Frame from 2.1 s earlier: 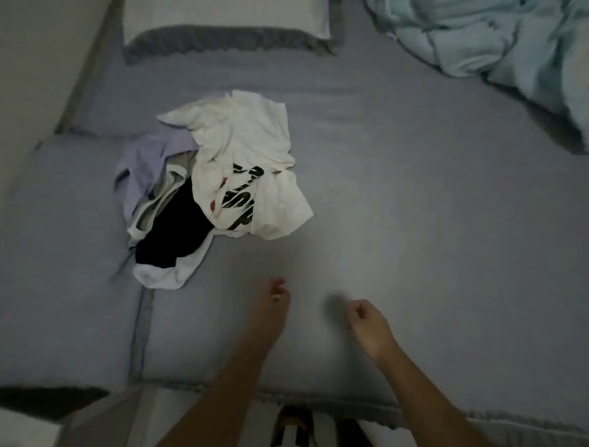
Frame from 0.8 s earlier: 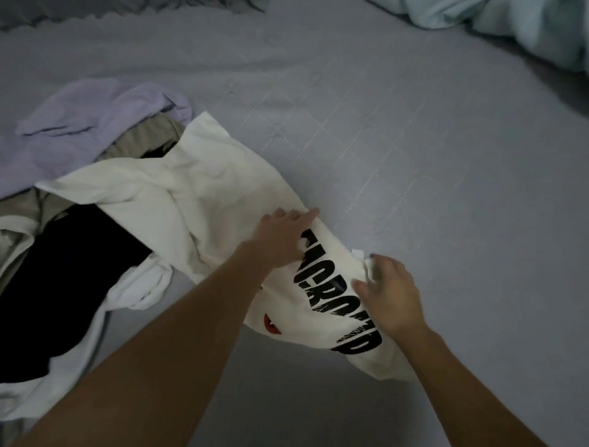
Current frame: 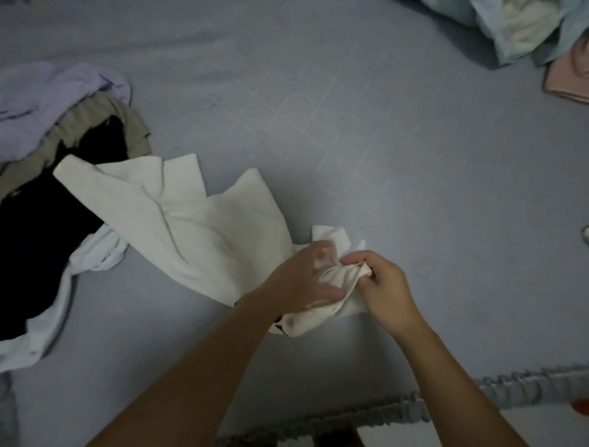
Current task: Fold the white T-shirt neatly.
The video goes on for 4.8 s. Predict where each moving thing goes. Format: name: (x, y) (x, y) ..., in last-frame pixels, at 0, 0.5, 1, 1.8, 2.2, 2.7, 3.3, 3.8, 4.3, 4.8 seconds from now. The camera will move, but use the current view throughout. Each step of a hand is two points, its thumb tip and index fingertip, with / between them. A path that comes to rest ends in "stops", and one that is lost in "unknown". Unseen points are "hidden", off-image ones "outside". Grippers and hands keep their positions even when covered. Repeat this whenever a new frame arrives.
white printed T-shirt: (237, 241) (241, 278) (268, 298) (271, 273) (275, 287) outside hidden hidden hidden (299, 198)
left hand: (343, 292)/(333, 252) (251, 294)/(271, 294) (260, 282)/(251, 262) (268, 336)/(271, 314) (273, 366)/(273, 353) (6, 432)/(35, 408) unknown
right hand: (360, 280)/(341, 265) (372, 281)/(367, 248) (436, 269)/(424, 238) (357, 344)/(352, 312) (354, 339)/(348, 322) (459, 316)/(440, 304) unknown

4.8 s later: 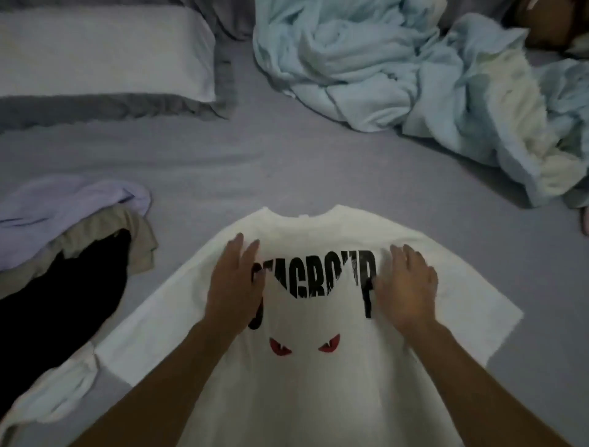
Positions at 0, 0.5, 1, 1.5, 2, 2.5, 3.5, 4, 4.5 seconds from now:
white printed T-shirt: (311, 355) (316, 370) (322, 390) (312, 418) outside outside outside outside outside
left hand: (260, 268)/(253, 242) (277, 306)/(266, 277) outside outside outside outside (143, 440)/outside (63, 366)/(71, 350) (81, 352)/(79, 377)
right hand: (379, 279)/(394, 251) (464, 321)/(487, 306) outside outside outside outside outside outside/(163, 442) outside/(216, 416)

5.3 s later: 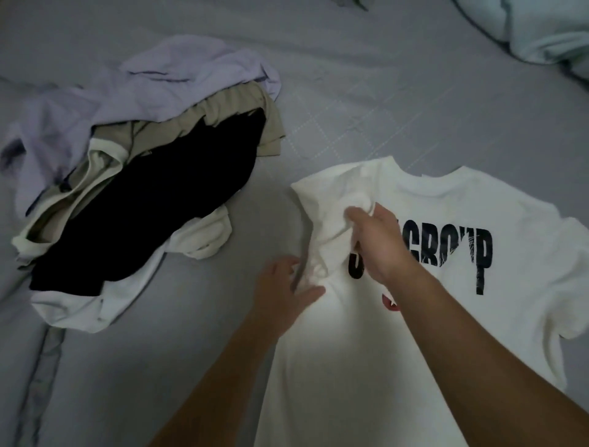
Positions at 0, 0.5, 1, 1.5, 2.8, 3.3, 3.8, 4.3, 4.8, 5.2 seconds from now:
white printed T-shirt: (405, 327) (426, 335) (422, 351) (421, 358) (411, 364) (396, 334) (391, 343) (412, 353) (380, 337) (377, 339)
left hand: (318, 288)/(301, 265) (295, 382)/(291, 366) outside/(279, 436) outside outside outside outside outside outside outside
right hand: (347, 217)/(340, 215) (362, 284)/(362, 292) (306, 421)/(309, 434) outside outside outside outside/(584, 339) (547, 225)/(544, 228) (516, 243)/(524, 221) (510, 326)/(526, 297)

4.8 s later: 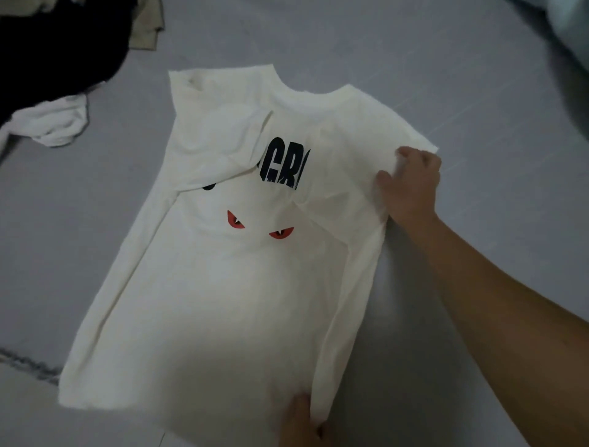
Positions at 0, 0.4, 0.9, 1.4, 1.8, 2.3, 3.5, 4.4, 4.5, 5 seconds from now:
white printed T-shirt: (248, 263) (241, 266) (241, 268) (239, 275) (238, 284) (235, 293) (223, 319) (235, 260) (241, 241) (264, 218)
left hand: (315, 400)/(302, 386) (287, 442)/(292, 425) outside outside (85, 382)/(64, 371) (82, 428)/(107, 406) (57, 422)/(49, 402) (99, 294)/(95, 304) (102, 250)/(105, 262) (140, 225)/(139, 236)
right hand: (382, 172)/(401, 152) (352, 256)/(382, 232) (309, 383)/(327, 362) outside outside outside outside (310, 407)/(305, 401) (337, 351)/(331, 341) (353, 288)/(350, 299)

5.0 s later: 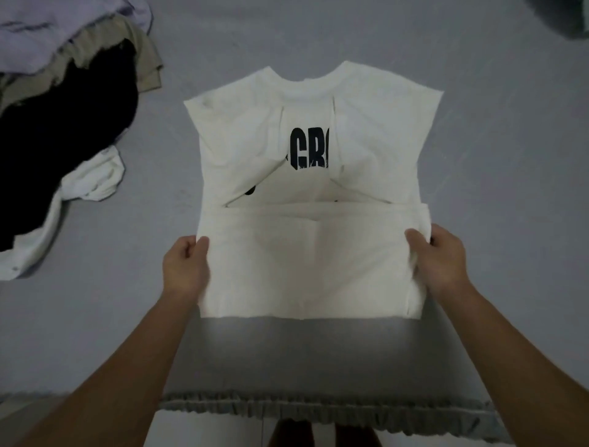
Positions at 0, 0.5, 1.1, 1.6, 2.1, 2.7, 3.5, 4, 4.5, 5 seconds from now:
white printed T-shirt: (311, 198) (311, 203) (317, 206) (312, 243) (315, 273) (313, 275) (312, 271) (311, 270) (312, 272) (313, 276)
left hand: (204, 241)/(206, 252) (214, 221)/(199, 218) (218, 106)/(215, 106) (161, 212)/(172, 211) (236, 310)/(223, 287) (232, 250)/(229, 254) (229, 308)/(233, 294) (264, 310)/(267, 304) (263, 306)/(261, 329) (228, 307)/(236, 299)
right hand: (410, 233)/(410, 244) (416, 196)/(423, 195) (410, 91)/(410, 88) (481, 220)/(459, 202) (401, 314)/(407, 295) (404, 263)/(406, 260) (405, 310)/(400, 298) (366, 307)/(355, 303) (374, 318)/(372, 344) (409, 307)/(403, 303)

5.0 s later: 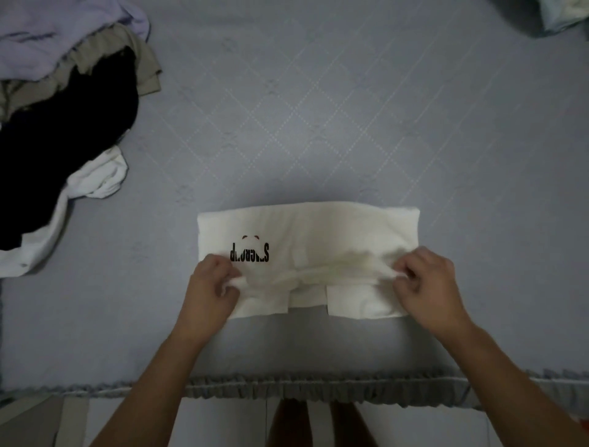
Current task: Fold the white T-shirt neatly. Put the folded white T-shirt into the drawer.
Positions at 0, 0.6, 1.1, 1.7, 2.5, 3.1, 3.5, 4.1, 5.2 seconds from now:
white printed T-shirt: (310, 258) (310, 271) (311, 273) (310, 245) (311, 255) (312, 252) (312, 252) (312, 252) hidden
left hand: (232, 289)/(239, 280) (229, 289)/(208, 292) (234, 305)/(231, 299) (209, 272)/(215, 258) (189, 282)/(187, 279) (237, 237)/(226, 210) (282, 262)/(279, 232) (311, 380)/(316, 329) unknown
right hand: (398, 279)/(394, 277) (389, 283)/(414, 286) (394, 298)/(404, 296) (408, 253)/(406, 247) (418, 281)/(431, 278) (359, 234)/(372, 202) (322, 270)/(330, 236) outside unknown

